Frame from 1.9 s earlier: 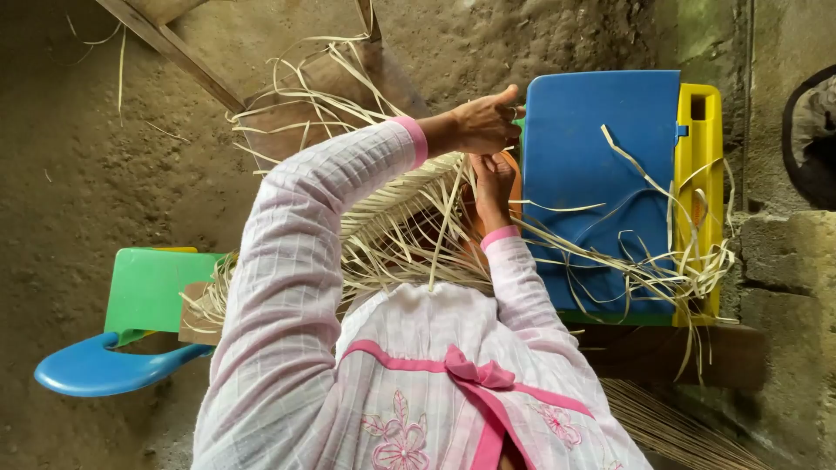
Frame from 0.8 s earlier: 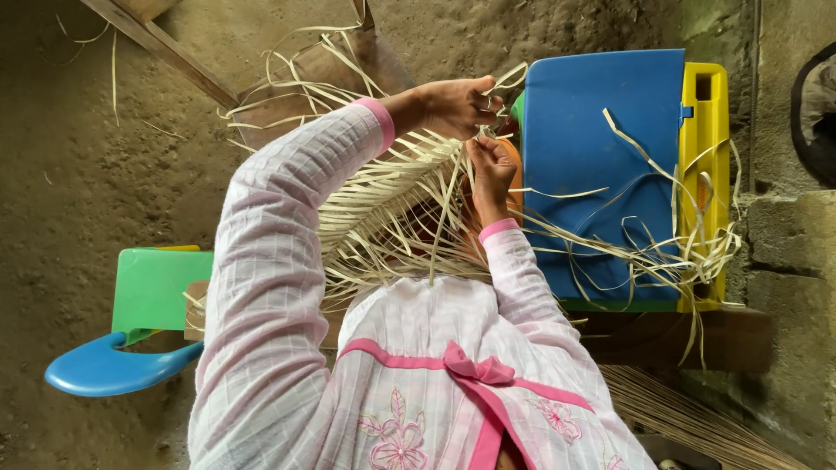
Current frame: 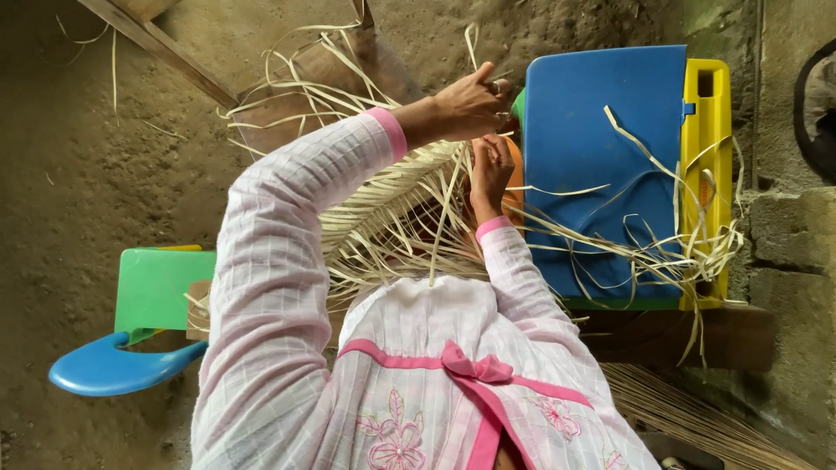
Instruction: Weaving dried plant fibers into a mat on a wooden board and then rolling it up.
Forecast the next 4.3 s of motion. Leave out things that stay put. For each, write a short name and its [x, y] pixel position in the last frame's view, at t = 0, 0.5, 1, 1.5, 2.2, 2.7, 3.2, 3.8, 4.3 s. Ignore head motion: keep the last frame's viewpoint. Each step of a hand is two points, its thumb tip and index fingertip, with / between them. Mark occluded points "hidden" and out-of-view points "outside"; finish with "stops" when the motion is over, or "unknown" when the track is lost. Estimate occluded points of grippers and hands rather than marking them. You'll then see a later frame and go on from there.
left hand: [486, 131]/[493, 120] [479, 138]/[473, 132] [462, 128]/[456, 126] [363, 63]/[371, 58] [473, 132]/[469, 132] [465, 115]/[456, 134] [470, 131]/[468, 135] [471, 123]/[465, 129] [465, 121]/[465, 123]
right hand: [478, 142]/[477, 140] [478, 139]/[478, 132] [485, 136]/[479, 128] [485, 131]/[481, 127] [482, 130]/[483, 128] [466, 142]/[462, 158] [516, 88]/[515, 103] [473, 124]/[480, 118] [471, 120]/[478, 116]

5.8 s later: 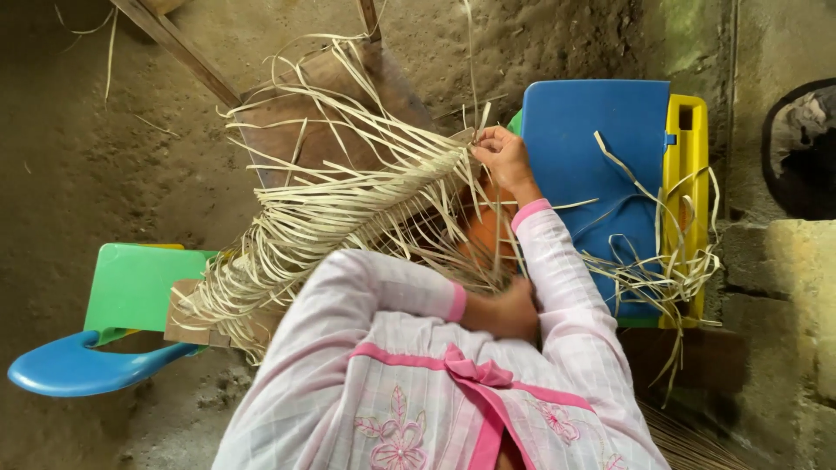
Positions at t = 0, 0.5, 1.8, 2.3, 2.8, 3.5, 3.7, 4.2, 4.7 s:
woven fiber mat with loose fringe: [355, 215] [341, 210] [348, 217] [351, 224] [341, 226] [331, 255] stops
bunch of long fiber strips: hidden hidden hidden [570, 191] [645, 264] [517, 321] stops
left hand: [504, 311]/[512, 302] [451, 126]/[450, 126] [467, 130]/[465, 131] [467, 138]/[463, 141] [461, 148]/[450, 146] [167, 348]/[151, 337] [185, 387]/[169, 384] [309, 365]/[304, 367] [362, 358]/[350, 360]
right hand: [471, 151]/[478, 139] [475, 151]/[476, 129] [486, 162]/[488, 156] [571, 188]/[573, 185] [811, 365]/[826, 370] [586, 226]/[586, 209] [537, 202]/[535, 185] [503, 207]/[526, 201] [507, 192]/[531, 180]

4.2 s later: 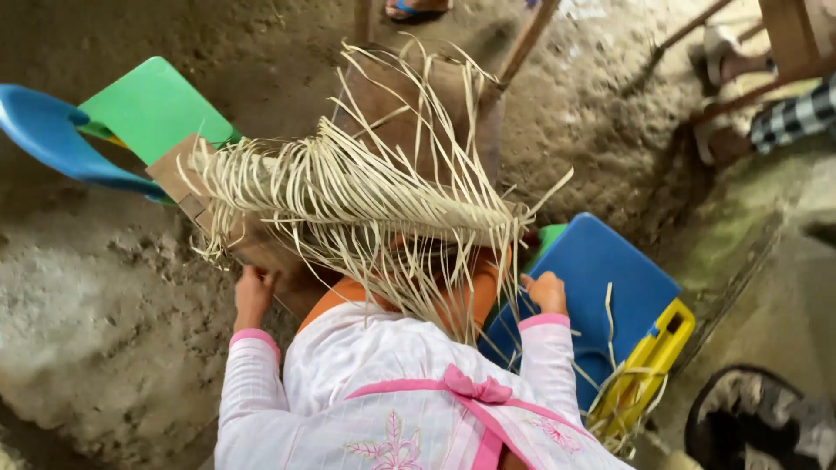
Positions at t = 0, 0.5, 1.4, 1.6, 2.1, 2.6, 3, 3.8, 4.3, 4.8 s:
flat wooden stick: hidden hidden [450, 214] [450, 214] hidden hidden hidden hidden [651, 229] outside
left hand: [270, 274]/[263, 273] [316, 304]/[303, 298] [296, 286]/[292, 282] [308, 262]/[295, 267] [286, 246]/[292, 248] [251, 244]/[252, 242] [263, 251]/[260, 246] [275, 254]/[280, 247] [254, 240]/[260, 234] [306, 322]/[309, 313]
right hand: [521, 280]/[537, 289] [530, 272]/[550, 278] [543, 260]/[544, 270] [546, 236]/[549, 235] [474, 208]/[467, 194] [430, 186]/[439, 189] [441, 204]/[439, 191] [469, 215]/[464, 193] [670, 264]/[677, 243] outside

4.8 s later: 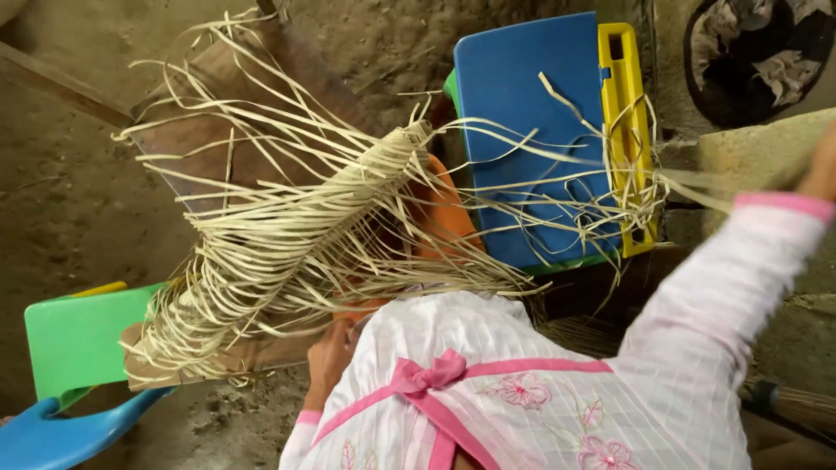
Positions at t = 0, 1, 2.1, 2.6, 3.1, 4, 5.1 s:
flat wooden stick: [745, 185] [765, 340] [574, 138] [573, 138] [571, 131] [591, 116] [579, 170]
bunch of long fiber strips: [536, 202] [517, 202] [369, 70] [372, 68] [383, 76] [379, 83] [387, 104]
tangle of fiber scraps: [627, 209] [627, 209] [627, 209] [643, 144] [602, 150] [602, 150] [599, 182]
left hand: [348, 336]/[344, 327] [495, 235]/[491, 187] [369, 89]/[374, 91] [381, 86]/[384, 90] [395, 101]/[401, 99] [387, 102]/[393, 106] [389, 124]/[394, 114]
right hand: [834, 118]/[814, 130] [731, 327]/[745, 329] [589, 208]/[604, 211] [610, 176]/[611, 163] [563, 186]/[585, 165] [583, 177]/[602, 149] [594, 312]/[591, 311]

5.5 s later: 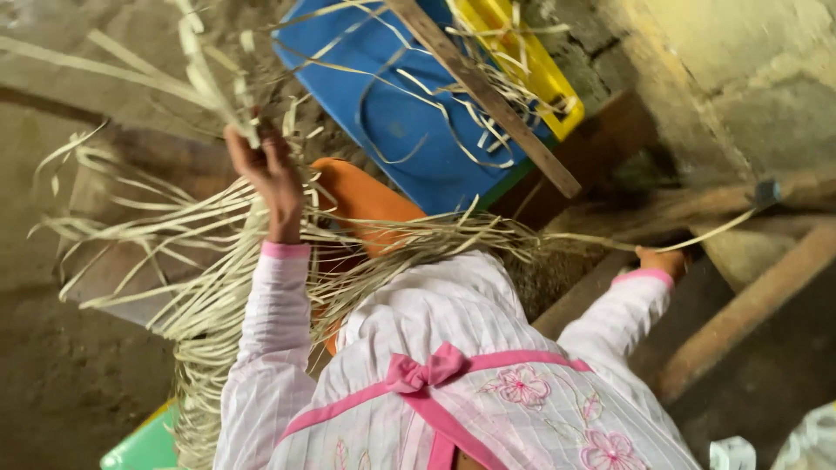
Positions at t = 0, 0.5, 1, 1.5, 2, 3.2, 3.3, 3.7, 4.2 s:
woven fiber mat with loose fringe: [229, 300] [229, 300] [229, 300] [229, 300] [176, 340] [183, 320] [191, 307] [179, 332] [164, 338]
bunch of long fiber strips: [216, 98] [481, 154] [552, 208] hidden hidden hidden hidden hidden hidden
left hand: [266, 128]/[260, 116] [415, 231]/[416, 214] [430, 213]/[431, 200] [131, 359]/[88, 346] outside [134, 435]/[144, 434] [110, 425]/[142, 419] [105, 344]/[152, 321] [76, 321]/[119, 300]
right hand: [642, 241]/[668, 243] [448, 194]/[418, 147] [780, 135]/[763, 153] [429, 55]/[423, 25] [229, 197]/[233, 183] [231, 209]/[236, 195] [242, 183]/[232, 185] [252, 200]/[236, 206] [220, 230]/[225, 222]

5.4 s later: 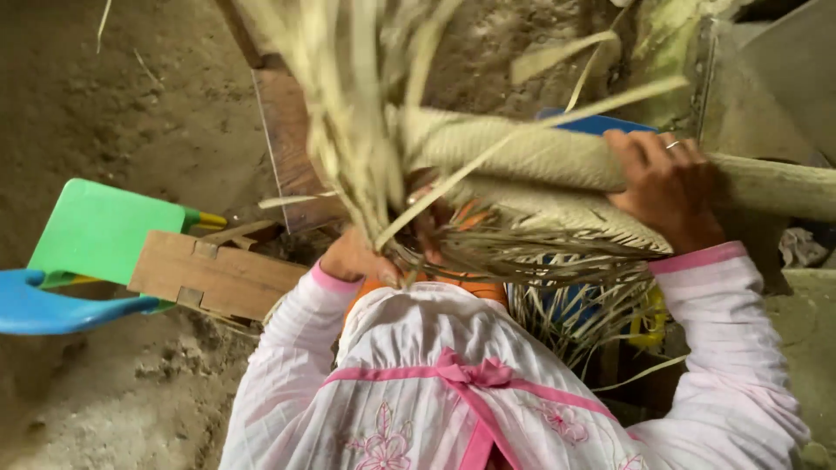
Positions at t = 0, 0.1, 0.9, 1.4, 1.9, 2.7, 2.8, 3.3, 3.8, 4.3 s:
woven fiber mat with loose fringe: [588, 176] [598, 155] [686, 126] hidden hidden [536, 13] [521, 8] outside [420, 135] [415, 159]
left hand: [398, 259]/[430, 173] [416, 260]/[419, 161] [417, 167]/[416, 150] [343, 141]/[335, 121] [395, 119]/[403, 100] [409, 127]/[416, 70] [409, 122]/[408, 79] outside [370, 196]/[398, 186] [358, 239]/[378, 202]
right hand: [614, 181]/[622, 136] [627, 169]/[653, 128] [789, 91]/outside unknown

